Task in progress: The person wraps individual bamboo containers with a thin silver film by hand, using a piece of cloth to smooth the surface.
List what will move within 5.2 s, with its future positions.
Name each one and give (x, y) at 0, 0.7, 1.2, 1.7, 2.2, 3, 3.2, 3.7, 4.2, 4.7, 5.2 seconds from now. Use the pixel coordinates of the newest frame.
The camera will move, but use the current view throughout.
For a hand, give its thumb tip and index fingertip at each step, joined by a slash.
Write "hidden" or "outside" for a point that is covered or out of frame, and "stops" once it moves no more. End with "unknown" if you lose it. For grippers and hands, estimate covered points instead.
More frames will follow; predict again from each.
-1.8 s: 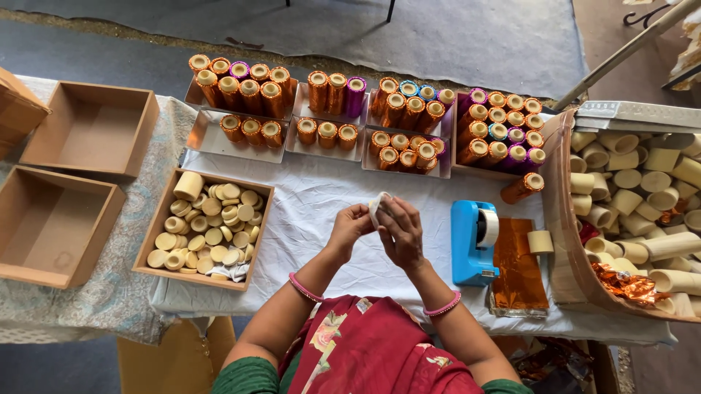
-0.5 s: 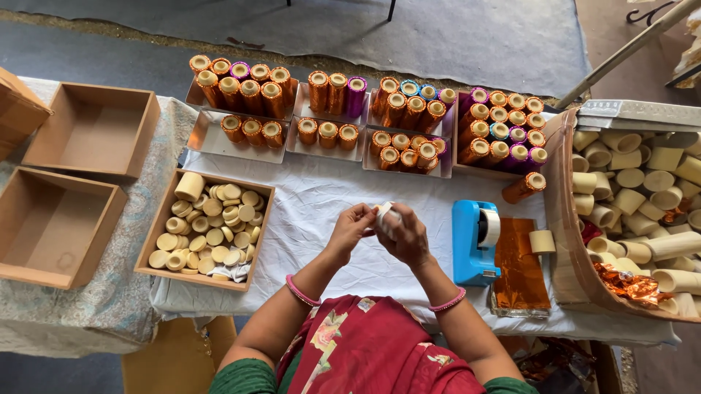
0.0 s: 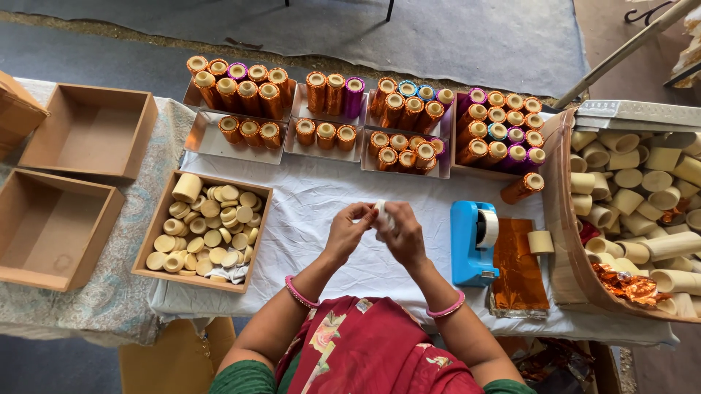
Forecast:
short bamboo container: (377, 216) (380, 213) (376, 218) (368, 228) (356, 233) (361, 228) (354, 229) (361, 229) stops
white wiping cloth: (383, 212) (391, 229) (392, 221) (372, 224) (360, 225) (369, 227) (356, 223) (373, 224) (376, 224) (373, 225) (370, 224)
left hand: (373, 209)/(375, 217) (374, 214)/(376, 215) (382, 228)/(370, 209) (374, 241)/(371, 217) (363, 237)/(359, 220) stops
right hand: (378, 219)/(382, 206) (392, 207)/(379, 202) (388, 211)/(387, 204) (374, 217)/(377, 210) (365, 231)/(363, 213) (375, 227)/(374, 216) (364, 231)/(360, 213) (376, 220)/(376, 214) (375, 224)/(375, 215) (375, 227)/(374, 218) (373, 230)/(372, 224)

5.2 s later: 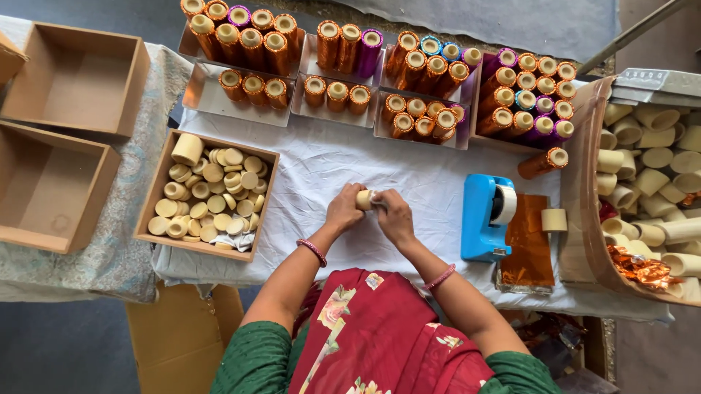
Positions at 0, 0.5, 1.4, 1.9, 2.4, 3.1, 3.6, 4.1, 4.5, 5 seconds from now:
short bamboo container: (364, 200) (365, 199) (364, 200) (365, 199) hidden hidden hidden (371, 197) (386, 201) (373, 190)
left hand: (361, 211)/(364, 193) (362, 210)/(364, 191) (363, 210)/(365, 191) (363, 210)/(364, 191) (376, 195)/(376, 184) (371, 180)/(365, 180) (367, 180)/(369, 181) (368, 178)/(377, 194) (381, 188)/(375, 182) (361, 174)/(373, 185)
right hand: (378, 204)/(377, 198) (379, 200)/(378, 194) (371, 208)/(368, 203) (376, 207)/(373, 198) (379, 184)/(378, 174) (373, 196)/(373, 179) (372, 199)/(373, 184) (363, 222)/(369, 206) (389, 178)/(381, 180) (371, 210)/(371, 200)

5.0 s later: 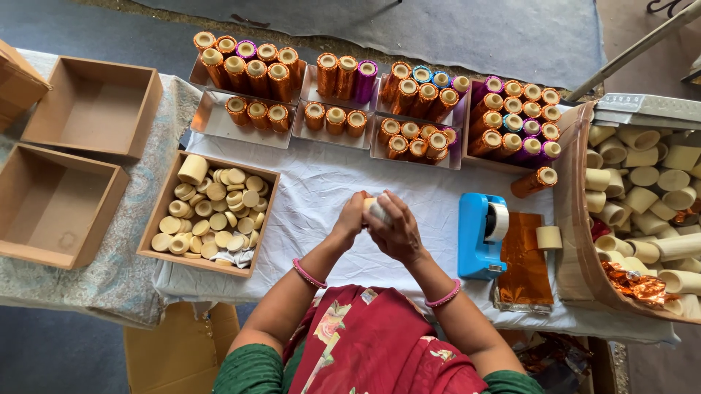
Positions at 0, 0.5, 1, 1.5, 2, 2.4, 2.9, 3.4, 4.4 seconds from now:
short bamboo container: (370, 207) (376, 204) (379, 203) (363, 197) (359, 196) (359, 200) stops
white wiping cloth: (380, 212) (388, 199) (391, 195) (378, 207) (369, 207) (367, 205) (369, 209) (368, 214) (371, 218)
left hand: (359, 191)/(370, 202) (374, 195)/(371, 197) (391, 219)/(379, 188) (379, 211)/(367, 187) (366, 202)/(364, 182) (368, 205)/(364, 188) (368, 203)/(364, 190) (366, 204)/(363, 192) (363, 206)/(352, 164)
right hand: (367, 223)/(366, 213) (384, 194)/(383, 191) (387, 195)/(385, 181) (376, 214)/(372, 195) (374, 217)/(365, 202) (372, 214)/(364, 197) (376, 217)/(364, 201) (370, 222)/(361, 206) (370, 223)/(364, 206)

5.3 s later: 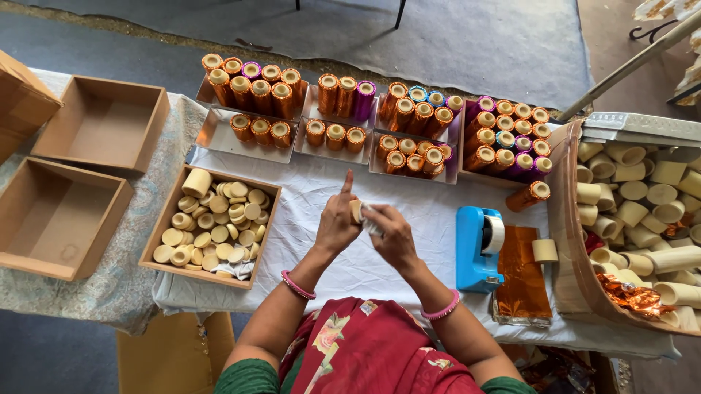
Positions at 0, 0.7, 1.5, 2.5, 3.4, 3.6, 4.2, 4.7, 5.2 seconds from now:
short bamboo container: (357, 210) (359, 213) (360, 214) (350, 205) (365, 216) (366, 214) (366, 214) (367, 220) (370, 223)
white wiping cloth: (370, 222) (367, 218) (363, 226) (381, 212) (380, 217) (379, 233) (384, 219) (379, 230) (376, 227)
left hand: (360, 216)/(349, 172) (361, 213)/(354, 175) (370, 223)/(363, 183) (365, 213)/(357, 192) (360, 199)/(358, 206) (362, 198)/(356, 201) (361, 196)/(356, 197) (359, 198)/(357, 203) (363, 201)/(364, 206)
right hand: (371, 227)/(364, 210) (370, 224)/(362, 208) (367, 241)/(358, 231) (382, 217)/(377, 201) (374, 219)/(366, 206) (380, 213)/(364, 208) (382, 217)/(372, 209) (377, 220)/(372, 212) (380, 224)/(374, 207)

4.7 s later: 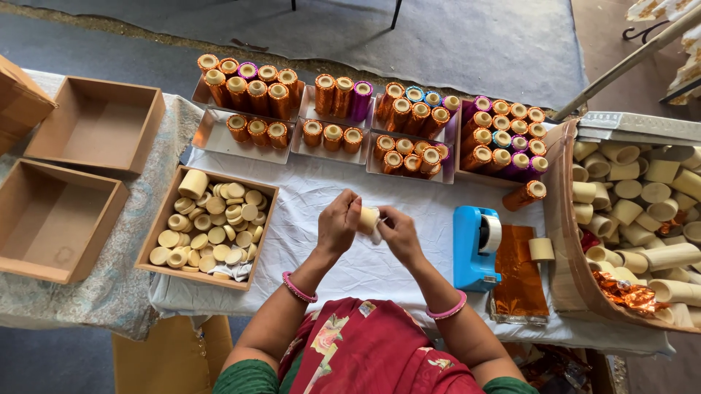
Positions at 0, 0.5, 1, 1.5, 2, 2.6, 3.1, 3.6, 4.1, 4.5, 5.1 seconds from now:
white wiping cloth: (378, 230) (375, 226) (386, 228) (383, 225) (382, 221) (373, 235) (378, 237) (382, 223) (378, 235) (379, 235) (424, 228)
left hand: (358, 198)/(357, 203) (362, 201)/(363, 206) (367, 204)/(361, 208) (366, 201)/(362, 211) (369, 204)/(365, 210) (351, 194)/(351, 203) (371, 209)/(365, 207) (369, 206)/(366, 216) (373, 209)/(363, 207) (376, 214)/(366, 203) (373, 230)/(364, 213)
right hand: (376, 220)/(371, 212) (379, 224)/(374, 207) (377, 223)/(374, 206) (380, 219)/(374, 205) (384, 220)/(378, 206) (371, 232)/(370, 232) (376, 226)/(371, 217) (379, 223)/(377, 209) (374, 224)/(370, 212) (379, 217)/(375, 208) (466, 233)/(473, 220)

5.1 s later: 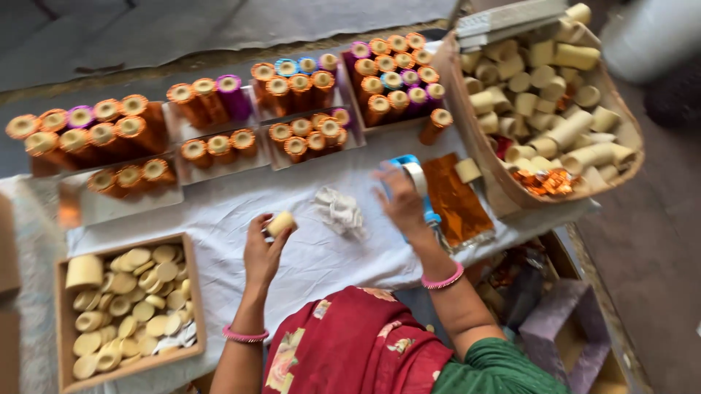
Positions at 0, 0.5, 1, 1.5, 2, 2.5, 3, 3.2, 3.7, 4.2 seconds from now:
short bamboo container: (280, 224) (274, 235) (272, 235) (274, 235) (273, 235) (274, 235) (274, 235) (276, 233) (257, 238) (248, 233)
silver and orange film sheet: (456, 202) (443, 184) (445, 181) (444, 182) (445, 183) (440, 181) (438, 179) (430, 177) (283, 239) (273, 223)
left hand: (287, 228)/(272, 215) (280, 246)/(267, 226) (280, 246)/(265, 226) (280, 246)/(266, 226) (280, 246)/(265, 226) (280, 247)/(266, 227) (281, 246)/(267, 226) (283, 243)/(270, 225) (269, 241)/(249, 230) (247, 235)/(233, 225)
right hand: (374, 189)/(375, 174) (423, 203)/(431, 195) (431, 196)/(429, 188) (427, 190)/(434, 184) (425, 183)/(429, 184) (430, 174)/(439, 180) (432, 162)/(428, 153) (392, 174)/(390, 167) (284, 249)/(267, 236) (292, 224)/(282, 206)

